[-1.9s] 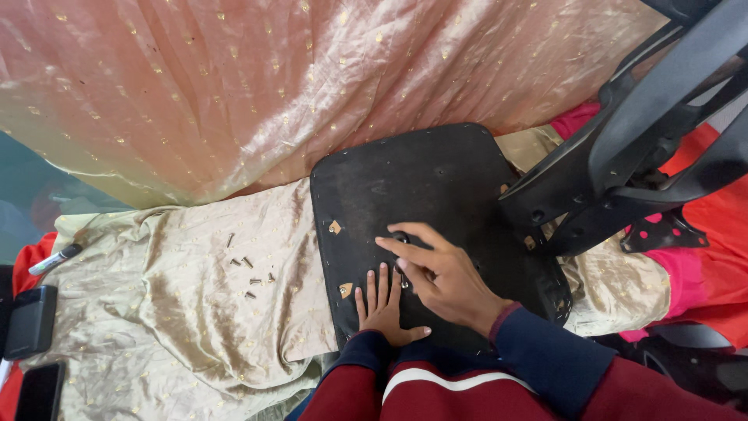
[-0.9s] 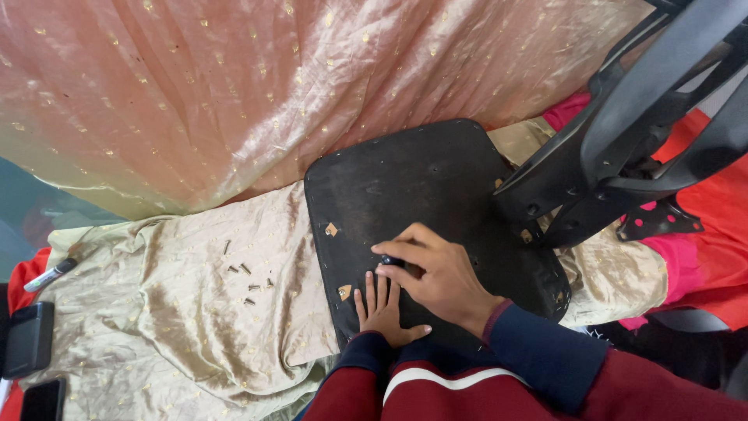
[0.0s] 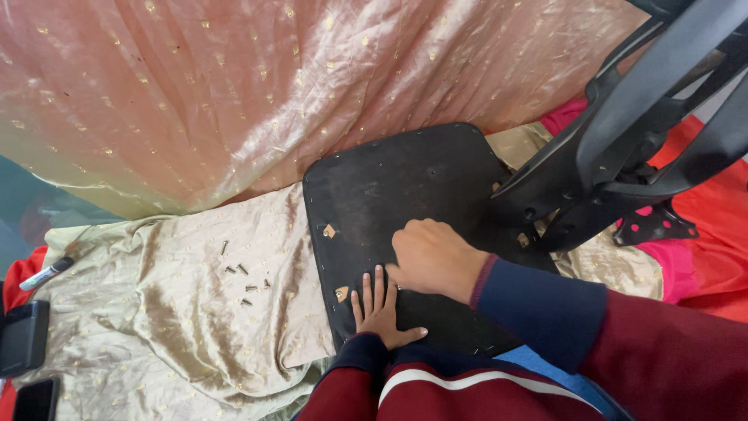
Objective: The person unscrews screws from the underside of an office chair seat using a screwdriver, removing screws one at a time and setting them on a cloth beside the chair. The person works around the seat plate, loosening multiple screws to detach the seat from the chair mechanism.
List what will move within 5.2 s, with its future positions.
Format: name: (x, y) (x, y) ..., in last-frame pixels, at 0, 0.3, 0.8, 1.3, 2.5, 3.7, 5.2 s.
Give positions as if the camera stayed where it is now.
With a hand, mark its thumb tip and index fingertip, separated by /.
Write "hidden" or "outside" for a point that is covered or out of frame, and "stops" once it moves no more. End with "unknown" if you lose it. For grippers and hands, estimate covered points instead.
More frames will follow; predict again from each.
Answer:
black-handled screwdriver: (393, 267) (395, 269) hidden hidden (398, 270) (412, 266) (407, 266)
right hand: (393, 270)/(411, 256) (391, 271)/(385, 256) (393, 265)/(395, 251) (384, 267)/(404, 258) (392, 255)/(410, 241) (424, 275)/(407, 256) (419, 272)/(399, 255)

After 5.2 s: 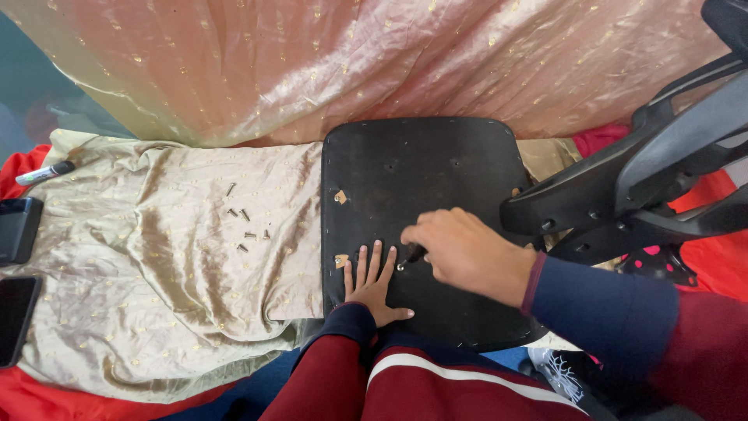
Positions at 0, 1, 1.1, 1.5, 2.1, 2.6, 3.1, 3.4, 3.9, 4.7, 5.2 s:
right hand: (427, 262)/(410, 241) (408, 267)/(400, 236) (421, 272)/(410, 249) (414, 262)/(406, 228) (410, 281)/(412, 265) (403, 254)/(431, 257) (419, 278)/(414, 259) (388, 265)/(411, 253) (396, 252)/(414, 240) (396, 269)/(404, 248) (395, 264)/(395, 250)

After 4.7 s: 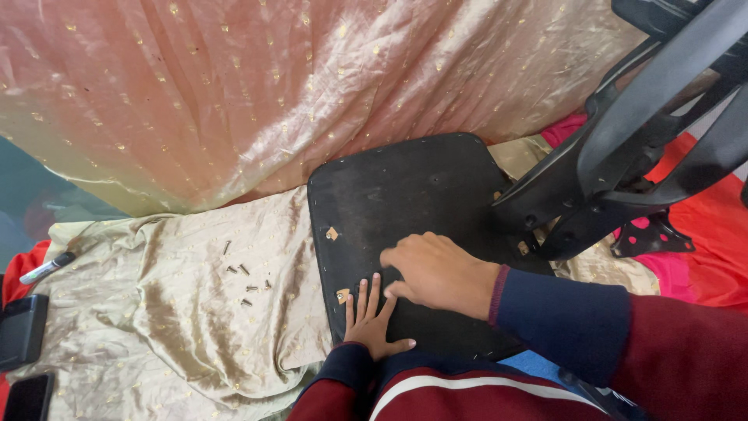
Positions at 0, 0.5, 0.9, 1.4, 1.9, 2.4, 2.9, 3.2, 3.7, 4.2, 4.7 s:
right hand: (393, 292)/(397, 269) (392, 287)/(389, 273) (404, 276)/(399, 255) (392, 291)/(431, 275) (401, 287)/(430, 273) (391, 286)/(412, 274) (410, 291)/(408, 273) (390, 280)/(406, 258) (404, 283)/(398, 263) (397, 287)/(404, 279) (407, 277)/(397, 257)

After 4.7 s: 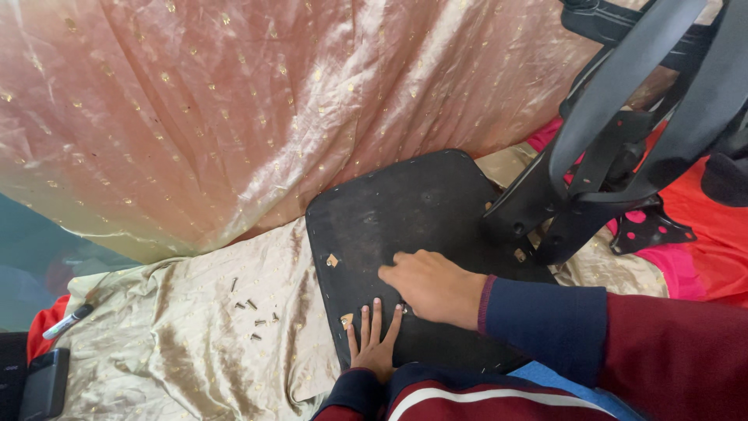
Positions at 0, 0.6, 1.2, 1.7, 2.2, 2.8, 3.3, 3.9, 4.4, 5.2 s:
black-handled screwdriver: hidden hidden hidden hidden hidden (403, 298) (377, 239) (430, 261) (426, 238) (417, 218)
small metal screw: (276, 317) (276, 317) (276, 317) (276, 317) (276, 317) (276, 317) hidden hidden (372, 225) (377, 216)
left hand: (419, 365)/(396, 308) (424, 367)/(398, 314) (428, 370)/(399, 311) (430, 372)/(401, 311) (417, 364)/(401, 306) (388, 337)/(342, 303) (278, 328)/(272, 324) (304, 288)/(300, 286) (371, 226)/(370, 226) (374, 226)/(371, 226)
right hand: (404, 299)/(393, 280) (378, 302)/(396, 296) (388, 298)/(414, 292) (399, 309)/(412, 300) (386, 308)/(411, 295) (404, 298)/(417, 277) (401, 238)/(395, 245) (440, 272)/(437, 274) (438, 245)/(440, 247) (430, 222)/(434, 222)

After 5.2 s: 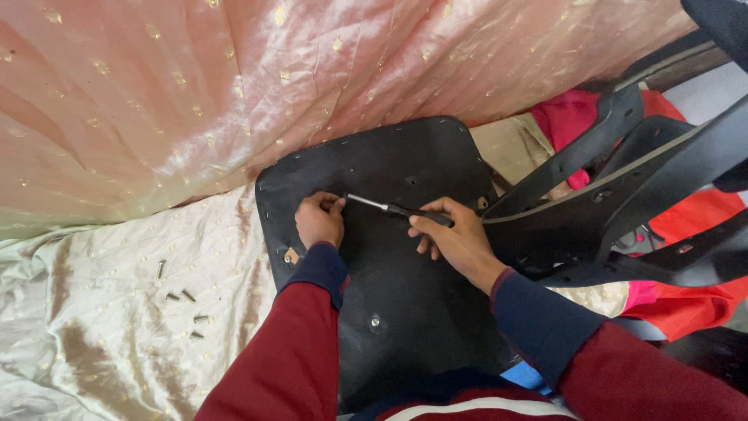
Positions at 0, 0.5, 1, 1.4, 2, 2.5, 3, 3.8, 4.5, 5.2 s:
black-handled screwdriver: (399, 210) (388, 202) (382, 187) (348, 176) (340, 187) (329, 187) (323, 180) (328, 175) (332, 170) (338, 170)
small metal screw: (347, 196) (339, 201) (336, 197) (334, 193) (328, 194) (326, 197) (325, 197) (316, 194) (306, 191) (315, 193)
left hand: (341, 201)/(337, 201) (337, 204)/(338, 192) (347, 202)/(343, 193) (347, 204)/(341, 194) (345, 204)/(340, 196) (343, 201)/(338, 197) (343, 202)/(339, 198) (369, 232)/(331, 194) (373, 237)/(339, 194) (374, 238)/(341, 196)
right hand: (416, 220)/(419, 216) (390, 205)/(398, 201) (378, 190)/(392, 185) (351, 184)/(347, 163) (342, 195)/(346, 175) (344, 197)/(324, 177) (327, 184)/(313, 164) (317, 181)/(347, 168) (342, 174)/(322, 156) (339, 185)/(367, 175)

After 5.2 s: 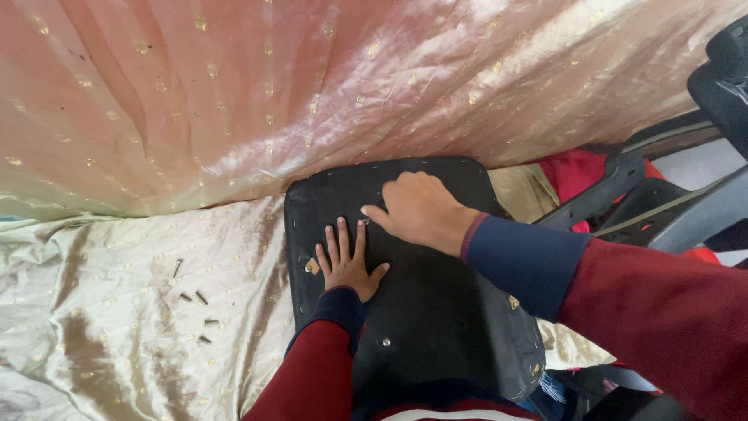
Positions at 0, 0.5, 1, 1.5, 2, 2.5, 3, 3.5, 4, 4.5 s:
right hand: (373, 214)/(398, 207) (366, 205)/(393, 198) (369, 194)/(390, 180) (369, 216)/(372, 185) (378, 208)/(373, 182) (375, 208)/(362, 188) (372, 208)/(361, 188) (373, 213)/(364, 192) (365, 208)/(365, 188) (361, 196)/(384, 186)

